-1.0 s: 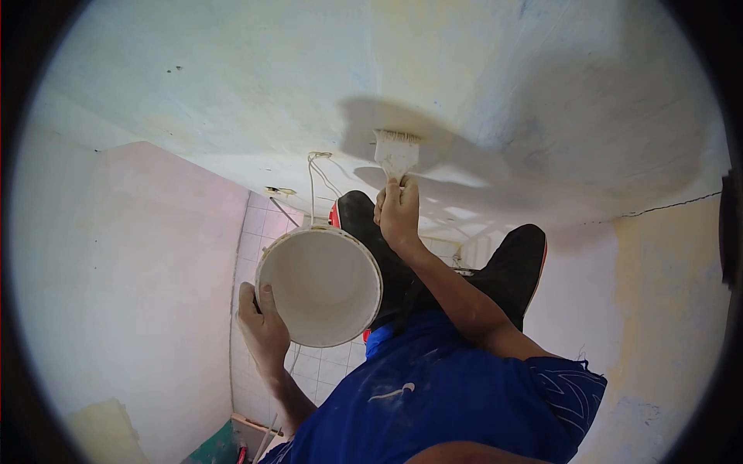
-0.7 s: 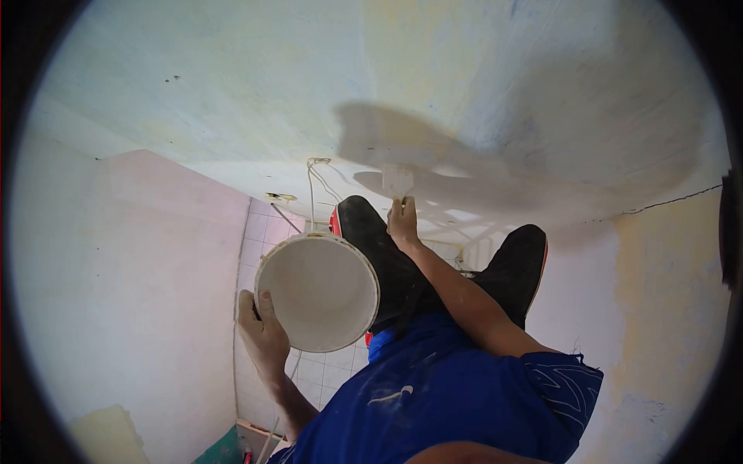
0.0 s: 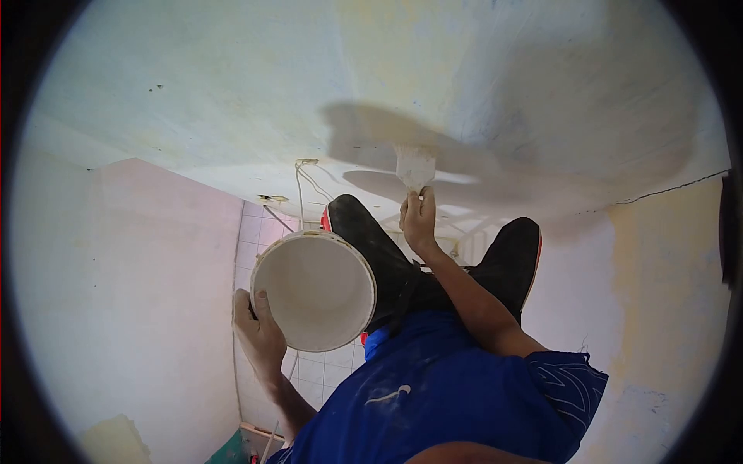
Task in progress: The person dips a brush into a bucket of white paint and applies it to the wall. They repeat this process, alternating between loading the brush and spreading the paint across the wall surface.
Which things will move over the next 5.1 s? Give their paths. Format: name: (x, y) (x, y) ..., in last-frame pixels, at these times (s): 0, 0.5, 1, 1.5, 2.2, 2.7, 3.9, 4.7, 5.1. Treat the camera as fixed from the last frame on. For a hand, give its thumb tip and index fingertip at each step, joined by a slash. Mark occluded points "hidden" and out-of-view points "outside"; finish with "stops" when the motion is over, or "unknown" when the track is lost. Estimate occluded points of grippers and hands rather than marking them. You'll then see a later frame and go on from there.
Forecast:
white paint bucket: (313, 291) (322, 287) (337, 288) (356, 280) (353, 288) stops
wide white paintbrush: (416, 171) (428, 173) (422, 187) (432, 133) (387, 164) (378, 180) (395, 139) (374, 126) (388, 129)
left hand: (256, 290)/(259, 313) (265, 283)/(267, 308) (279, 280)/(279, 303) (308, 268)/(304, 286) (302, 276)/(299, 293) (301, 280)/(298, 296) (304, 275)/(301, 291) stops
right hand: (410, 191)/(410, 196) (428, 182)/(425, 192) (423, 197)/(422, 205) (430, 167)/(427, 184) (384, 174)/(384, 186) (378, 194)/(382, 195) (397, 158)/(398, 171) (372, 140)/(375, 162) (388, 157)/(390, 166)

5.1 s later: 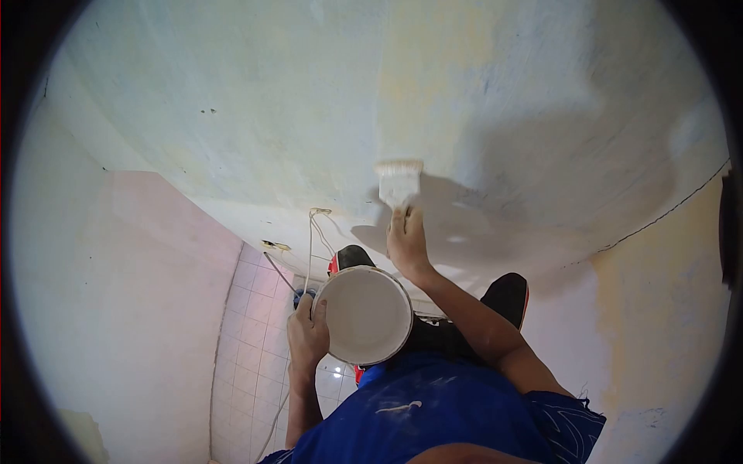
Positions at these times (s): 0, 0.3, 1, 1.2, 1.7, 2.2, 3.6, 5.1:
white paint bucket: (362, 316) (364, 315) (369, 307) (373, 303) (379, 302) (382, 300) (361, 324) (358, 318)
wide white paintbrush: (399, 187) (426, 222) (437, 230) (439, 214) (377, 311) (395, 293) (453, 182) (443, 178)
left hand: (321, 301)/(315, 315) (322, 300)/(317, 313) (329, 288)/(324, 301) (335, 283)/(327, 295) (346, 283)/(337, 295) (347, 279)/(338, 291) (319, 308)/(313, 320) (316, 301)/(313, 313)
right hand: (398, 209)/(399, 217) (421, 229)/(421, 234) (441, 240)/(441, 244) (461, 245)/(461, 239) (398, 312)/(394, 312) (429, 288)/(423, 284) (455, 213)/(448, 219) (440, 194)/(441, 212)

